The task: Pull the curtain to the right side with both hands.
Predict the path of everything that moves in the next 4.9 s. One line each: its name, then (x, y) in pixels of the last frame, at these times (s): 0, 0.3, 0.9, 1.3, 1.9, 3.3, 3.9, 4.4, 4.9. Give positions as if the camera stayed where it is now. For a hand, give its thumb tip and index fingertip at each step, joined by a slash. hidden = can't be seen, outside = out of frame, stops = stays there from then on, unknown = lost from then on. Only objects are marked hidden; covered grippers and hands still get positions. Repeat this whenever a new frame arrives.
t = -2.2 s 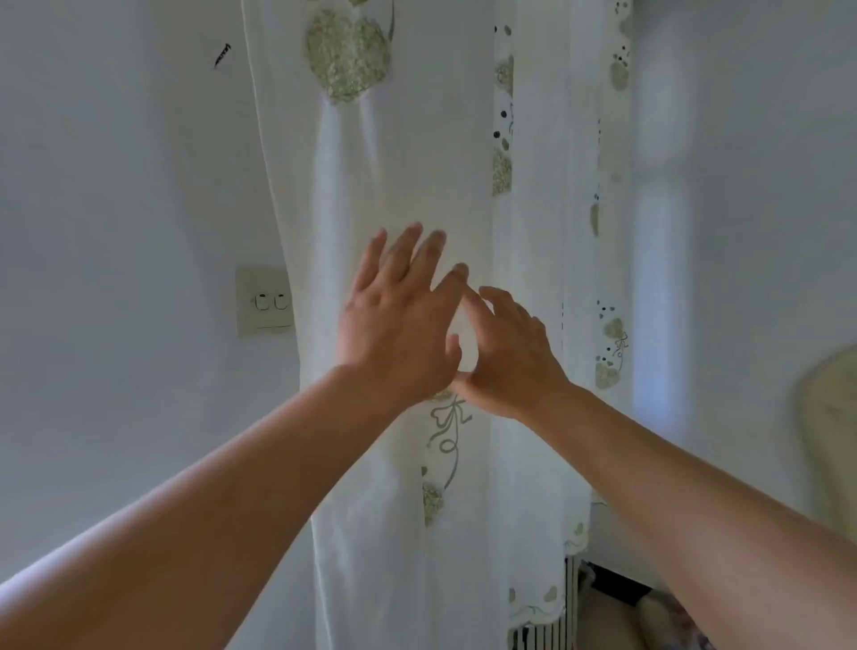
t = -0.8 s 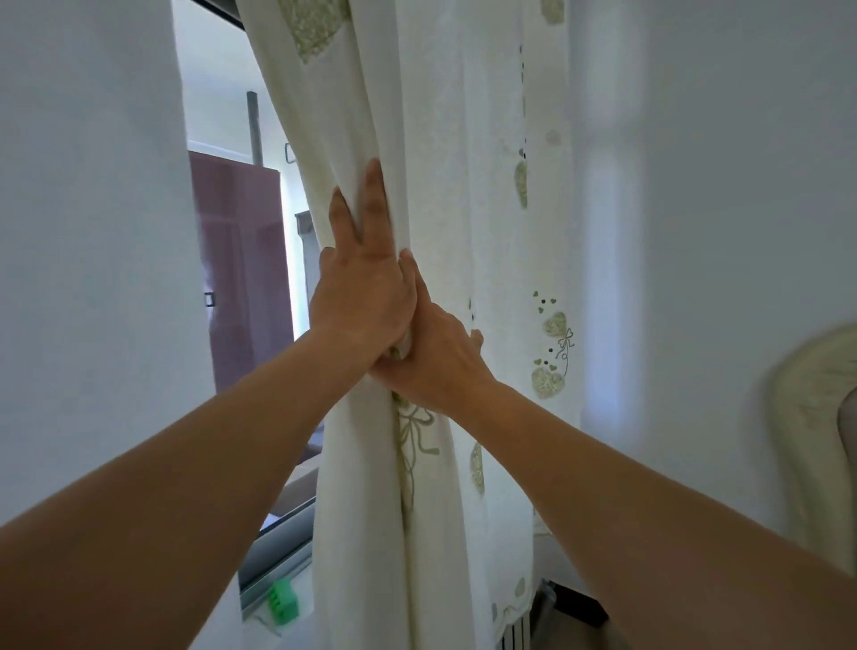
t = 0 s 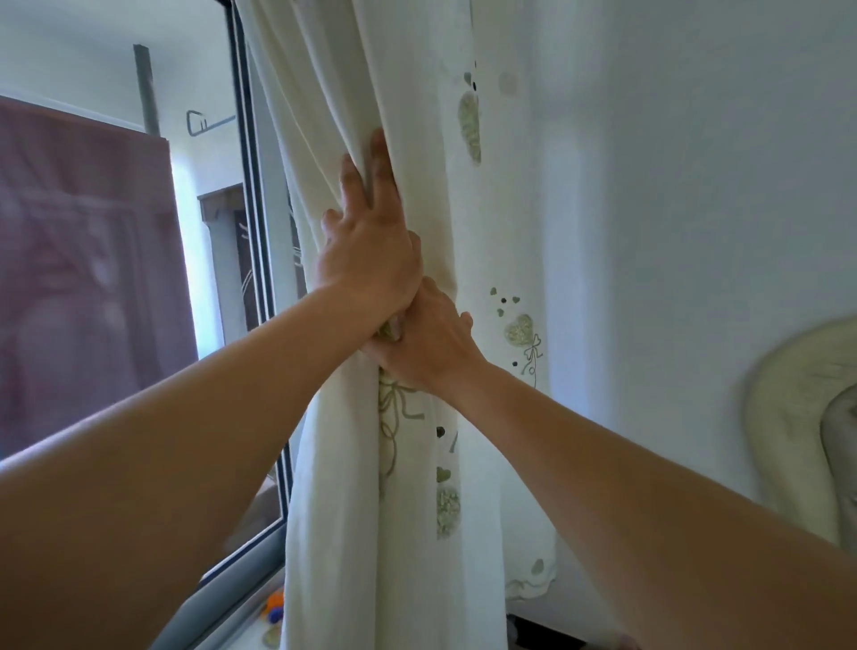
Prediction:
white curtain with green hearts: (415, 315) (478, 302) (500, 299) (512, 297) (514, 286) (521, 298) (523, 295) (531, 293) (544, 288)
left hand: (399, 233)/(370, 136) (463, 243)/(446, 171) (502, 253)/(491, 206) (512, 254)/(507, 214) (518, 263)/(515, 233) (512, 285)/(507, 275) (512, 287)/(507, 275) (510, 273)/(511, 246) (526, 273)/(525, 263)
right hand: (346, 325)/(377, 286) (428, 316)/(441, 272) (475, 305)/(482, 272) (491, 296)/(499, 272) (500, 296)/(508, 274) (506, 308)/(505, 295) (494, 309)/(507, 291) (497, 301)/(518, 277) (515, 298)/(518, 289)

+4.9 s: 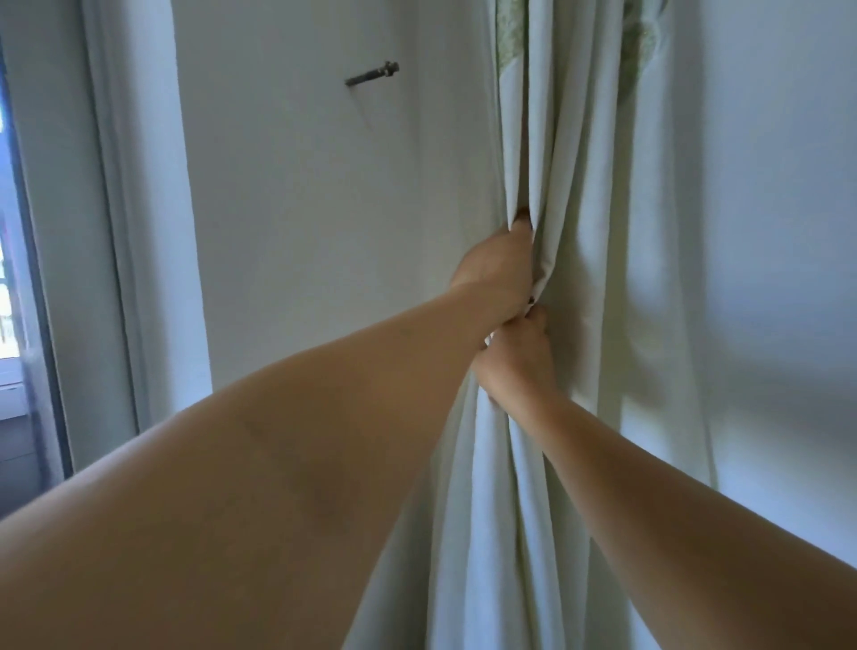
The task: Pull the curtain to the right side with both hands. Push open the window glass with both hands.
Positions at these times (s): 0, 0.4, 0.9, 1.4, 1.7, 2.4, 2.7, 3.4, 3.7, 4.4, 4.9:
white curtain with green hearts: (569, 315) (529, 327) (409, 385) (349, 423) (285, 467) stops
metal-framed sliding glass window pane: (24, 295) (24, 295) (24, 295) (24, 295) (24, 295) (24, 295) outside outside outside hidden hidden
left hand: (517, 264)/(517, 234) (461, 292)/(459, 233) (372, 321)/(353, 214) (315, 345)/(333, 266) (205, 395)/(245, 307) outside outside outside outside unknown
right hand: (484, 336)/(497, 309) (412, 353)/(482, 293) (305, 388)/(359, 279) (256, 396)/(282, 275) (154, 424)/(167, 294) outside outside outside outside unknown

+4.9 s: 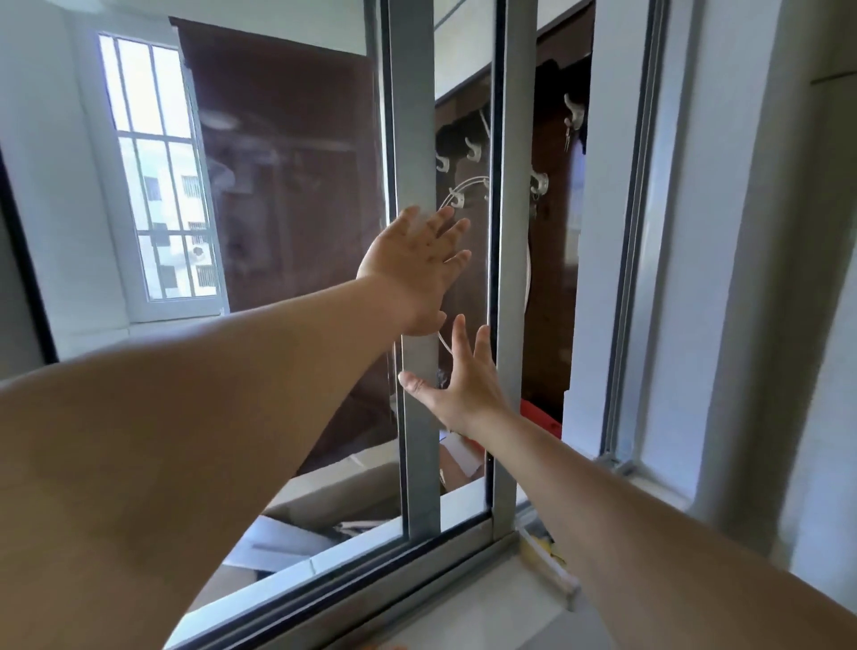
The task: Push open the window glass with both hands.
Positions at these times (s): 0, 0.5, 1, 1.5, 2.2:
metal-framed sliding glass window pane: (281, 295) (197, 283) (175, 295) stops
left hand: (453, 309)/(476, 240) (379, 314)/(414, 243) (343, 336)/(378, 254) (346, 353)/(381, 277) (322, 389)/(345, 302)
right hand: (396, 372)/(458, 312) (328, 391)/(400, 321) (292, 400)/(375, 332) (282, 389)/(368, 327) (245, 414)/(314, 324)

